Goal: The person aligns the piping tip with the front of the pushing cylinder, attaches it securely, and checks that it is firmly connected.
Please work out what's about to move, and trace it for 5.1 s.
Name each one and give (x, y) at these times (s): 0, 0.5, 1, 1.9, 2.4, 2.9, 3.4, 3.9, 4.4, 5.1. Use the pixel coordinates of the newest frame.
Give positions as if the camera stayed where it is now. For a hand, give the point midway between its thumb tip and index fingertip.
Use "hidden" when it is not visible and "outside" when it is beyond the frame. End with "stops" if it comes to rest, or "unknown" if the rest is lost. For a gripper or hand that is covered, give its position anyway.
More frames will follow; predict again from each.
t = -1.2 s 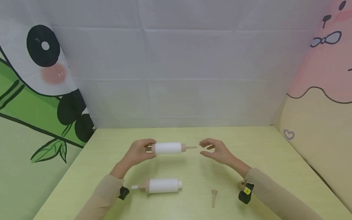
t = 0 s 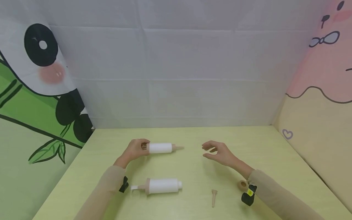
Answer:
left hand: (146, 147) (144, 147) (144, 146) (160, 144) (185, 158) (199, 172) (208, 185) (210, 188) (210, 191) (208, 183)
right hand: (198, 150) (197, 151) (197, 151) (208, 153) (217, 158) (221, 164) (225, 169) (230, 175) (233, 178) (234, 184)

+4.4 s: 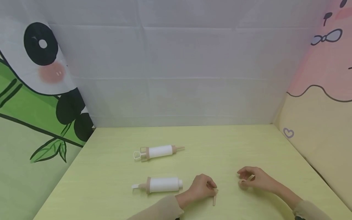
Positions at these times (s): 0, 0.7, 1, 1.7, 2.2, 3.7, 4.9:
long thin beige piping tip: (215, 196) (214, 191) (212, 180) (201, 163) (193, 151) (200, 147) (202, 146)
beige screw collar ring: (243, 183) (243, 183) (243, 183) (231, 173) (216, 160) (197, 146) (198, 146)
left hand: (211, 190) (209, 182) (206, 174) (192, 158) (184, 148) (190, 146) (192, 147)
right hand: (233, 178) (235, 183) (234, 183) (225, 171) (210, 160) (192, 146) (193, 146)

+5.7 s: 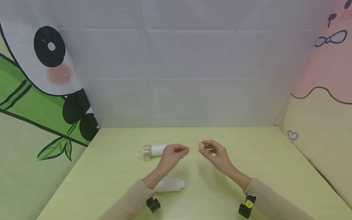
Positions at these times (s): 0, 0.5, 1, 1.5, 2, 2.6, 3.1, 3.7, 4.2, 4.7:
white pushing cylinder with threaded neck: (167, 185) (167, 185) (167, 185) (167, 185) (166, 184) (167, 184) (165, 175) (169, 159) (172, 154) (175, 154)
long thin beige piping tip: (207, 149) (209, 149) (212, 151) (213, 152) (213, 153) (213, 154) (212, 154) (208, 153) (205, 153) (200, 153)
beige screw collar ring: (201, 147) (203, 147) (206, 149) (207, 150) (207, 151) (208, 152) (206, 153) (202, 152) (199, 152) (194, 152)
left hand: (185, 149) (172, 156) (161, 171) (154, 180) (154, 184) (156, 186) (155, 177) (158, 161) (161, 155) (164, 155)
right hand: (196, 147) (198, 147) (201, 149) (202, 150) (202, 151) (203, 151) (201, 152) (197, 151) (193, 151) (189, 151)

